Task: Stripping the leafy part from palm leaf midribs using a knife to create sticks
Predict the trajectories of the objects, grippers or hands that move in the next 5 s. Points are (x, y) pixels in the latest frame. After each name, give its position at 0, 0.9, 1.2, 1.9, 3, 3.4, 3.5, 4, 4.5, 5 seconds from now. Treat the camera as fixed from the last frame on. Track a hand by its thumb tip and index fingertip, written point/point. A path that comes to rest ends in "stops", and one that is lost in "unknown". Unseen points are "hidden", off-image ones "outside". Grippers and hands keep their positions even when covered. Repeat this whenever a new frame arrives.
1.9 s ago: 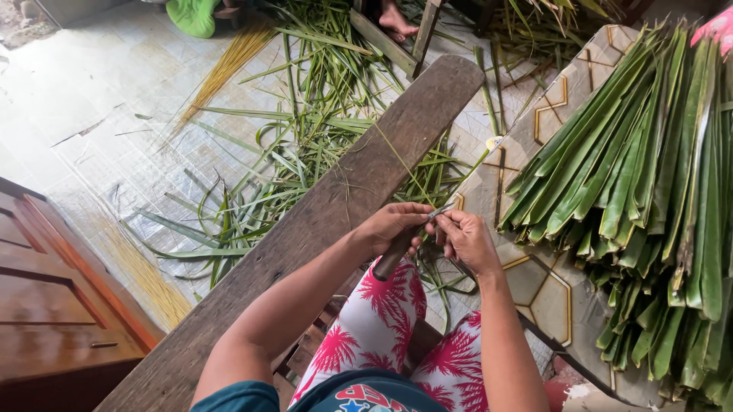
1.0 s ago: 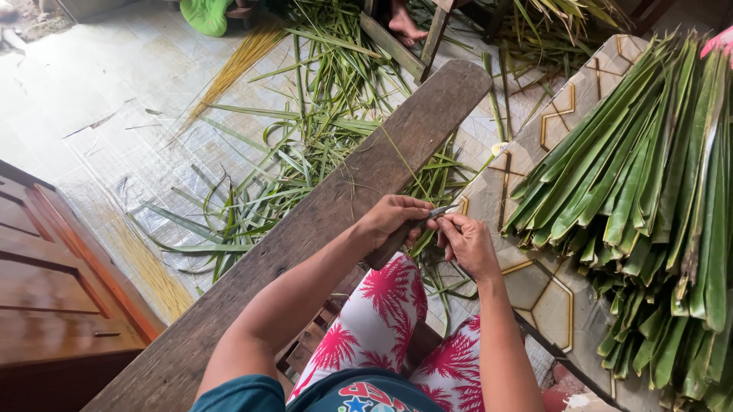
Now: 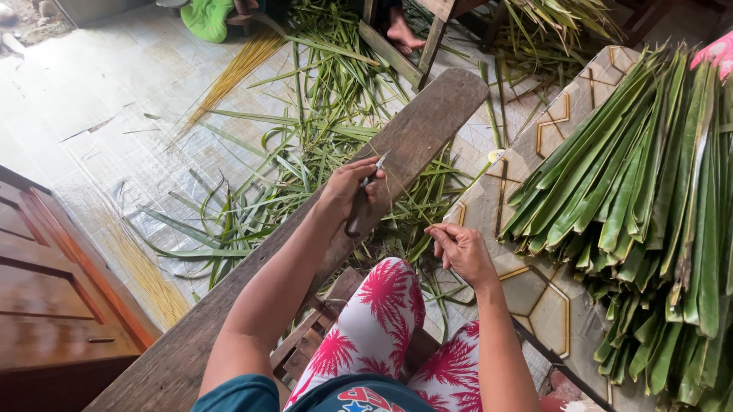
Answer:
small knife with dark wooden handle: (363, 197) (387, 228) (402, 245) (370, 207) (401, 246) (406, 251) (406, 250) (408, 251) (387, 221) (349, 189)
thin palm leaf midrib: (405, 195) (413, 178) (409, 182) (405, 189) (415, 174) (413, 178) (414, 178) (415, 177) (409, 183) (399, 192)
left hand: (374, 168)/(378, 158) (407, 199)/(415, 188) (426, 224)/(433, 216) (382, 180)/(386, 171) (421, 218)/(429, 209) (430, 227)/(437, 218) (430, 227)/(436, 218) (431, 223)/(436, 216) (403, 192)/(407, 182) (354, 157)/(356, 146)

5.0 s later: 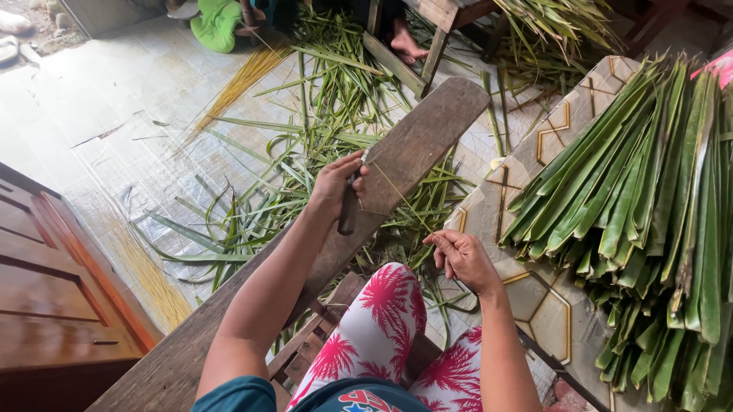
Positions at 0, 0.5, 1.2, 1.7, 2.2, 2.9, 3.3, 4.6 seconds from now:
small knife with dark wooden handle: (352, 193) (368, 212) (402, 249) (371, 209) (334, 184) (395, 247) (393, 243) (401, 251)
thin palm leaf midrib: (401, 197) (419, 179) (410, 182) (403, 194) (391, 194) (412, 183) stops
left hand: (357, 163)/(359, 152) (382, 180)/(387, 170) (425, 223)/(431, 216) (384, 181)/(388, 174) (332, 152)/(332, 145) (419, 222)/(427, 213) (419, 218)/(424, 212) (425, 227)/(430, 222)

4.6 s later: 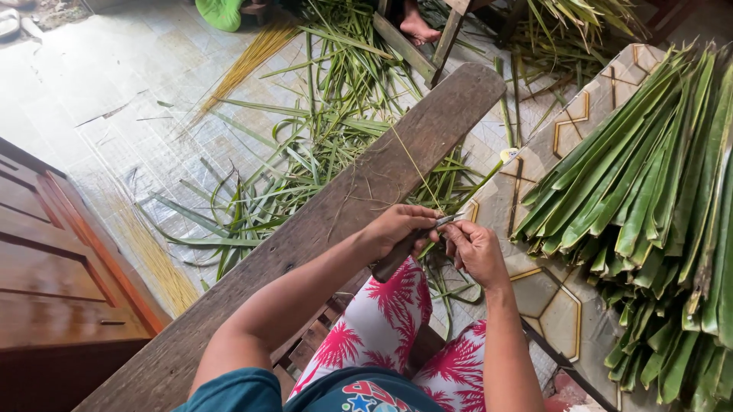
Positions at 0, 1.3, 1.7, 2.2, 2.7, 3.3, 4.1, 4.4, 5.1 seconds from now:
small knife with dark wooden handle: (409, 244) (325, 164) (355, 192) (408, 249) (398, 233) (353, 180) (403, 235) (392, 220) (393, 220)
thin palm leaf midrib: (418, 173) (401, 184) (425, 176) (423, 174) (420, 175) (410, 186) (422, 173) stops
left hand: (434, 220)/(440, 215) (322, 128)/(325, 119) (367, 157)/(373, 157) (434, 226)/(442, 217) (420, 204)/(427, 196) (355, 145)/(358, 135) (424, 208)/(430, 201) (406, 186)/(411, 178) (404, 187)/(410, 179)

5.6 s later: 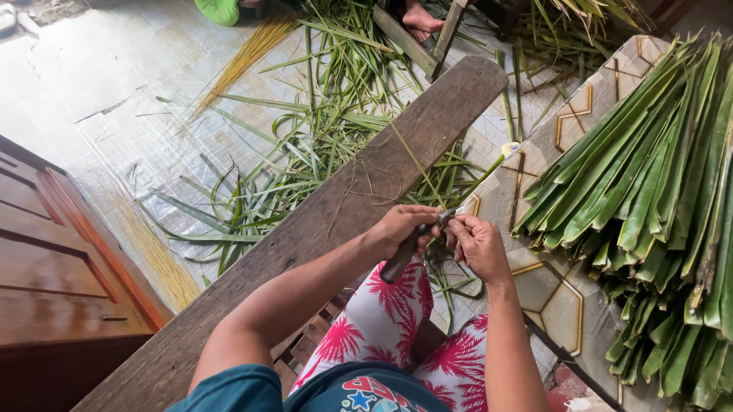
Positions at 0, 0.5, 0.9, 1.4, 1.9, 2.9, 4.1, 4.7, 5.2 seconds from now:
small knife with dark wooden handle: (412, 243) (379, 195) (366, 183) (364, 190) (412, 245) (404, 228) (363, 182) (340, 141) (340, 214)
thin palm leaf midrib: (419, 171) (414, 177) (414, 183) (426, 166) (425, 165) (424, 166) (452, 121) (462, 123) (463, 122)
left hand: (435, 215)/(441, 208) (389, 166)/(394, 158) (375, 148)/(378, 140) (377, 154)/(383, 151) (438, 222)/(445, 212) (431, 201)/(438, 197) (387, 182)/(388, 183) (378, 169)/(371, 158) (374, 222)/(375, 224)
right hand: (449, 221)/(442, 226) (447, 224)/(440, 228) (445, 225)/(438, 229) (453, 219)/(443, 222) (452, 219)/(444, 232) (453, 221)/(441, 228) (466, 213)/(452, 220) stops

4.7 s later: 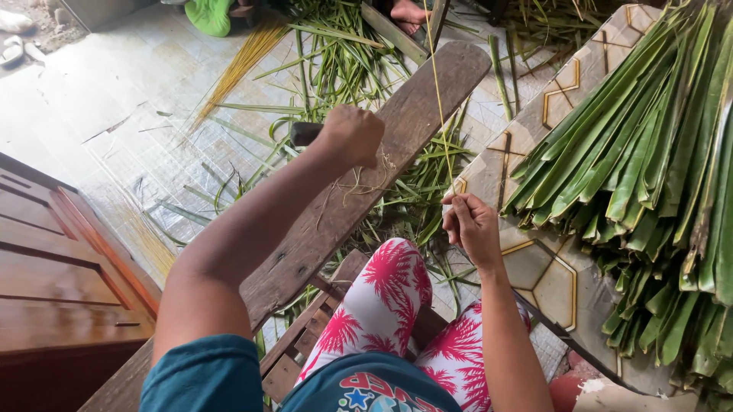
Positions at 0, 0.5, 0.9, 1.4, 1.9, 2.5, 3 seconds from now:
small knife with dark wooden handle: (326, 135) (328, 206) (332, 132) (357, 184) (353, 168) (393, 203) (399, 211)
thin palm leaf midrib: (440, 105) (441, 104) (439, 97) (439, 97) (422, 94) (400, 95) (410, 133)
left hand: (366, 160)/(359, 149) (363, 211)/(364, 213) (346, 99)/(345, 100) (377, 158)/(379, 164) (363, 131)/(370, 130) (415, 174)/(422, 165) (419, 187)/(429, 180)
right hand: (457, 197)/(444, 203) (457, 196)/(443, 202) (454, 196)/(441, 201) (454, 195)/(441, 200) (447, 191)/(438, 195) (434, 180)/(430, 184) (431, 187)/(428, 192)

